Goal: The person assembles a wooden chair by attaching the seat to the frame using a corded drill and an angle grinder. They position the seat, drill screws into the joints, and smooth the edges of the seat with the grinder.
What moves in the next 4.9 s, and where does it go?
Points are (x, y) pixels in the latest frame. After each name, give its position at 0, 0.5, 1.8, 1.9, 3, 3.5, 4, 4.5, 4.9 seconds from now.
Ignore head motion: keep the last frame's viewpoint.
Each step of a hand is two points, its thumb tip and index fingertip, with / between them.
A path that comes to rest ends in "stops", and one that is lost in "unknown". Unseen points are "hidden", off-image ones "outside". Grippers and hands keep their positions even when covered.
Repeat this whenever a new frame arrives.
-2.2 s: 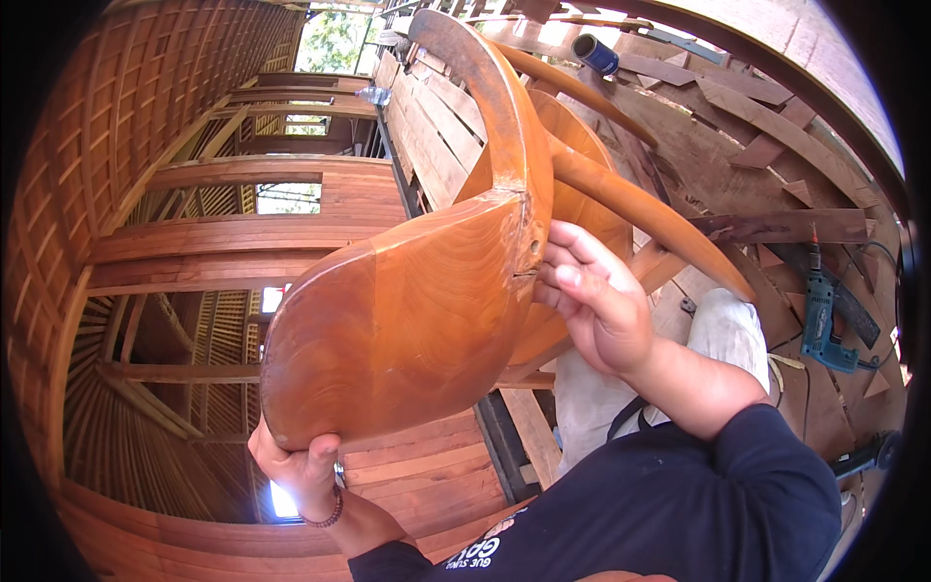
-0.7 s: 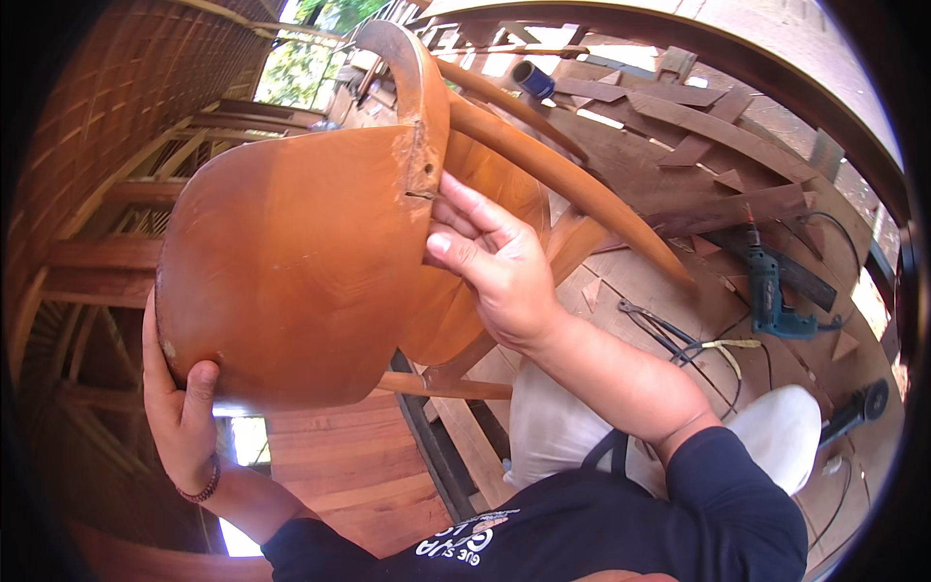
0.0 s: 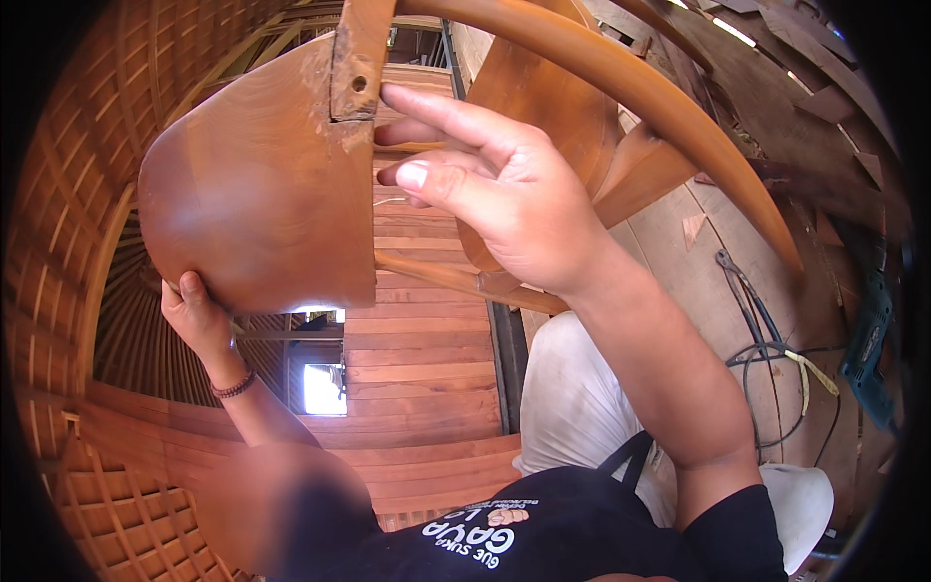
curved wooden chair backrest: (262, 189) (268, 203) (282, 191) (279, 190) hidden (272, 197) (261, 209) (291, 180) (287, 184)
teal corded drill: (870, 342) (870, 342) (870, 342) (870, 342) (870, 342) (859, 308) hidden (688, 148) (678, 173)
left hand: (181, 276)/(185, 241) (194, 255)/(195, 232) (183, 243)/(194, 232) (183, 244)/(195, 233) unknown
right hand: (402, 175)/(395, 88) (366, 180)/(365, 133) (671, 47)/(631, 26) (666, 40)/(628, 22) (847, 395)/(878, 326) (846, 392)/(871, 294) unknown

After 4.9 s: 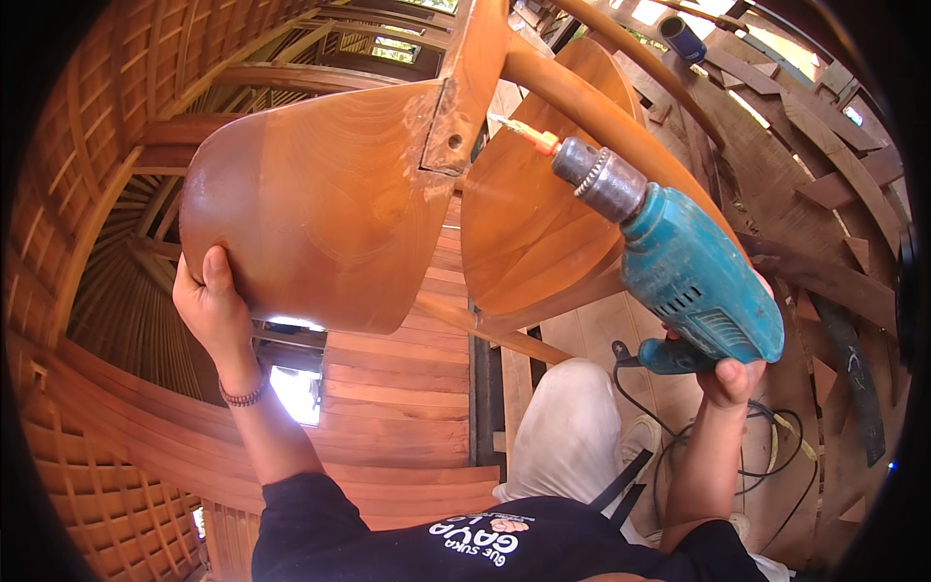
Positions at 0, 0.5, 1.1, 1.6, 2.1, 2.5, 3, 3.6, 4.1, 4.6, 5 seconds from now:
curved wooden chair backrest: (317, 207) (299, 210) (297, 213) (301, 217) (298, 215) (297, 214) (300, 215) (309, 203) (308, 199) (310, 190) (314, 187)
teal corded drill: (691, 269) (674, 275) (674, 266) (677, 262) (685, 258) (682, 257) (681, 255) (688, 237) (692, 226) (693, 212) (688, 208)
left hand: (211, 242)/(217, 231) (198, 259)/(209, 236) (199, 266)/(212, 239) (203, 267)/(215, 242) (203, 265)/(212, 239) (203, 266)/(212, 238) (202, 259)/(219, 251) (209, 237)/(221, 230) (210, 233)/(222, 229) (210, 221)/(223, 216) (219, 209)/(227, 210)
right hand: (721, 365)/(736, 267) (712, 365)/(707, 271) (705, 349)/(706, 257) (710, 344)/(700, 255) (714, 339)/(701, 252) (709, 337)/(696, 250) (709, 336)/(691, 252) (710, 317)/(691, 233) (714, 306)/(694, 224) (715, 289)/(694, 210) (713, 277)/(691, 204)

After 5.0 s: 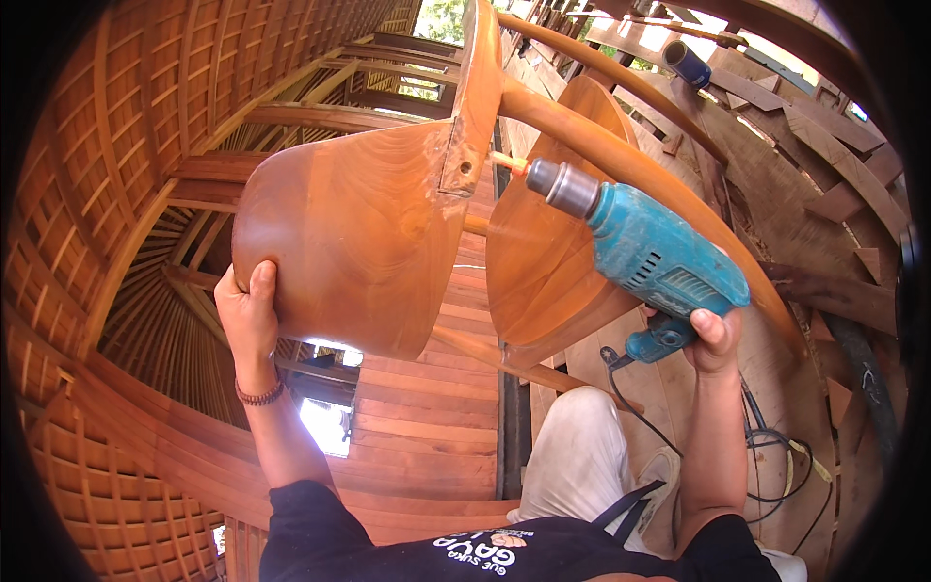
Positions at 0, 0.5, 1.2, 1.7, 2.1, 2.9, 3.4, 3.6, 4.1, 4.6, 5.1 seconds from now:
curved wooden chair backrest: (349, 240) (357, 231) (365, 226) (367, 223) (369, 219) (372, 224) (359, 237) (340, 245) (330, 309) (326, 307) (364, 235)
teal corded drill: (659, 255) (659, 236) (657, 218) (652, 215) (666, 214) (854, 301) (858, 298) (868, 287) (471, 437) (471, 437) (854, 313)
left hand: (267, 257)/(272, 256) (278, 244)/(283, 244) (286, 229)/(291, 228) (287, 225)/(293, 228) (294, 221)/(298, 222) (295, 216)/(298, 224) (299, 223)/(303, 218) (299, 229)/(295, 213) (301, 243)/(300, 229) (303, 260)/(297, 233) (288, 221)/(290, 215)
right hand: (699, 311)/(684, 242) (698, 297)/(682, 232) (696, 276)/(675, 220) (691, 270)/(666, 223) (704, 278)/(680, 228) (863, 335)/(851, 323) (861, 331)/(851, 326) (866, 322)/(864, 334) (317, 161)/(311, 90) (486, 39)/outside (846, 346)/(861, 381)

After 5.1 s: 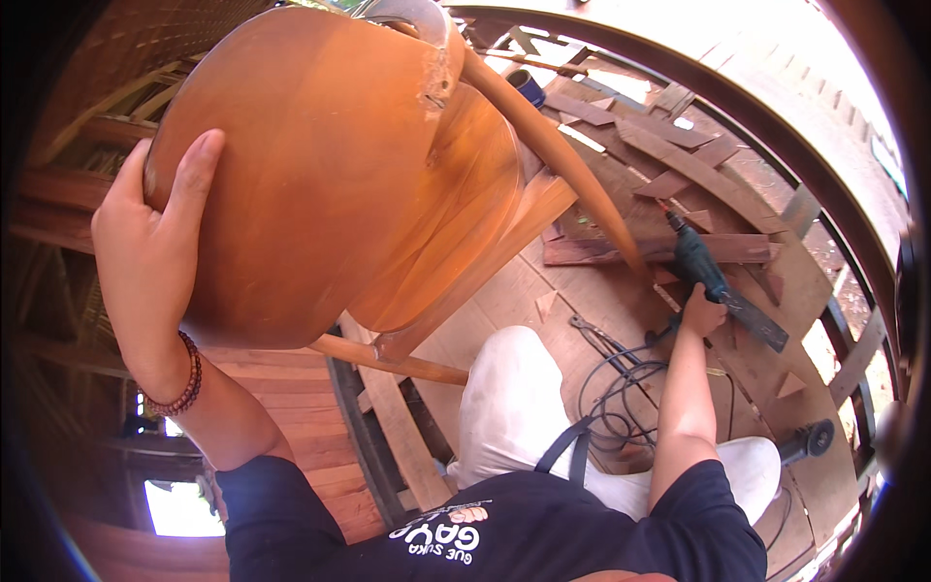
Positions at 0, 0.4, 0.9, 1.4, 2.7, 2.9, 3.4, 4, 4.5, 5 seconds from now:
curved wooden chair backrest: (298, 175) (266, 167) (224, 155) (215, 164) (235, 158) (245, 158) (267, 156) (274, 153) (277, 151) (284, 153)
teal corded drill: (697, 262) (691, 260) (705, 236) (553, 222) (515, 216) (511, 213) (516, 214) (511, 213) (512, 208) (510, 203)
left hand: (211, 131)/(189, 146) (183, 136)/(167, 151) (133, 162)/(144, 165) (129, 163)/(138, 168) (139, 159)/(150, 165) (151, 158)/(160, 168) (174, 153)/(181, 168) (183, 145)/(188, 159) (185, 142)/(189, 158) (197, 137)/(203, 151)
right hand: (698, 284)/(720, 305) (681, 274)/(694, 280) (702, 272)/(692, 257) (611, 261)/(586, 238) (572, 255)/(549, 232) (568, 255)/(545, 237) (563, 257)/(542, 240) (555, 256)/(535, 240) (552, 250)/(533, 226) (543, 249)/(529, 226)

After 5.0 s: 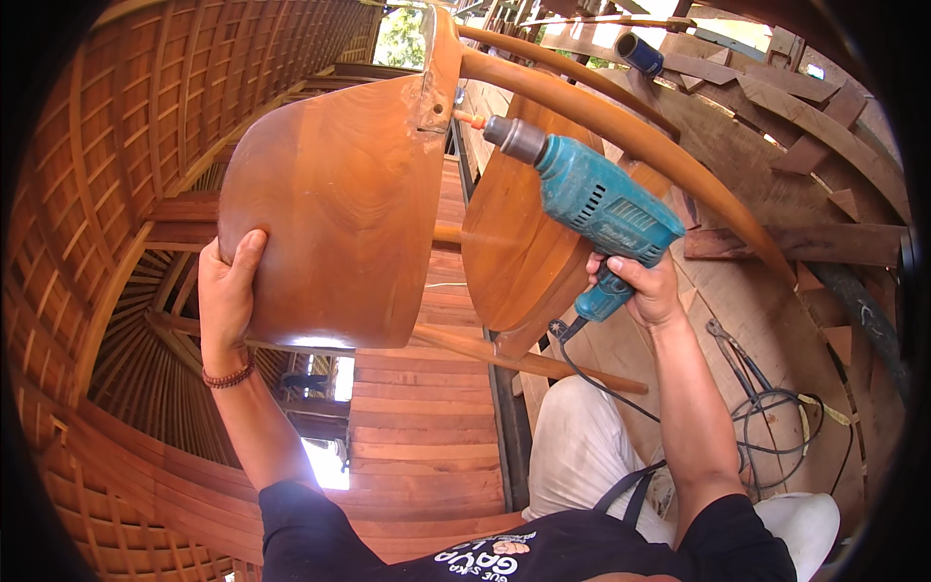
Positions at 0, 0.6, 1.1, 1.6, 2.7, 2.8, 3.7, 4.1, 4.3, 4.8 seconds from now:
curved wooden chair backrest: (332, 215) (334, 217) (337, 216) (335, 217) (337, 242) (338, 237) (451, 237) (396, 267) (380, 284) (333, 293)
teal corded drill: (602, 201) (600, 191) (601, 184) (600, 183) (752, 213) (764, 219) (631, 428) (812, 370) (816, 374) (840, 372)
left hand: (257, 230)/(271, 230) (263, 222)/(278, 222) (268, 214)/(280, 213) (270, 215)/(282, 211) (287, 207)/(296, 198) (290, 207)/(297, 196) (272, 236)/(279, 197) (295, 309)/(311, 275) (290, 316)/(305, 289) (298, 321)/(314, 306)
right hand: (613, 260)/(603, 233) (611, 251)/(604, 226) (609, 242)/(603, 214) (606, 238)/(602, 209) (757, 255)/(756, 223) (767, 257)/(765, 226) (860, 368)/(863, 292) (877, 332)/(869, 325) (872, 336)/(861, 332) (854, 381)/(852, 381)

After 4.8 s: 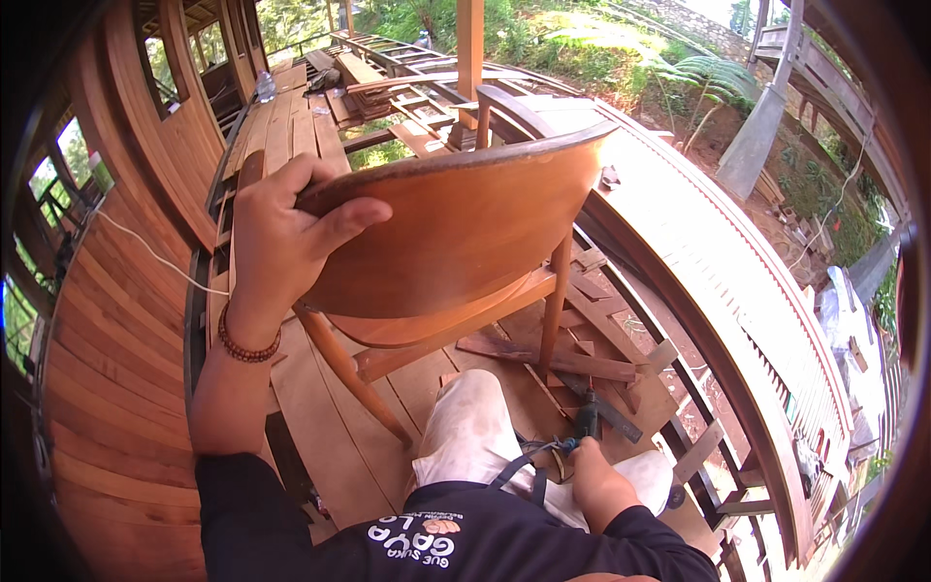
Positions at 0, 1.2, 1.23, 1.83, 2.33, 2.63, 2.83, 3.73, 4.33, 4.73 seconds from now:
curved wooden chair backrest: (451, 226) (417, 233) (405, 242) (363, 241) (371, 205) (402, 242) (402, 260) stops
teal corded drill: (586, 422) (538, 449) stops
left hand: (390, 211)/(332, 199) (188, 220)/(218, 212) (167, 225)/(203, 213) (80, 219)/(134, 185) (219, 180)/(222, 206) (315, 215)/(300, 241) (331, 245)/(318, 265) (344, 294)/(318, 265) (472, 363)/(482, 321) (465, 371)/(485, 328)
right hand: (582, 437)/(577, 439) (528, 296)/(541, 302) (523, 305)/(538, 310) (510, 329)/(526, 334) (509, 330)/(528, 333) (508, 333)/(528, 335) (511, 334)/(531, 336) (512, 343)/(534, 340) (512, 341)/(534, 337) (491, 342)/(516, 338)

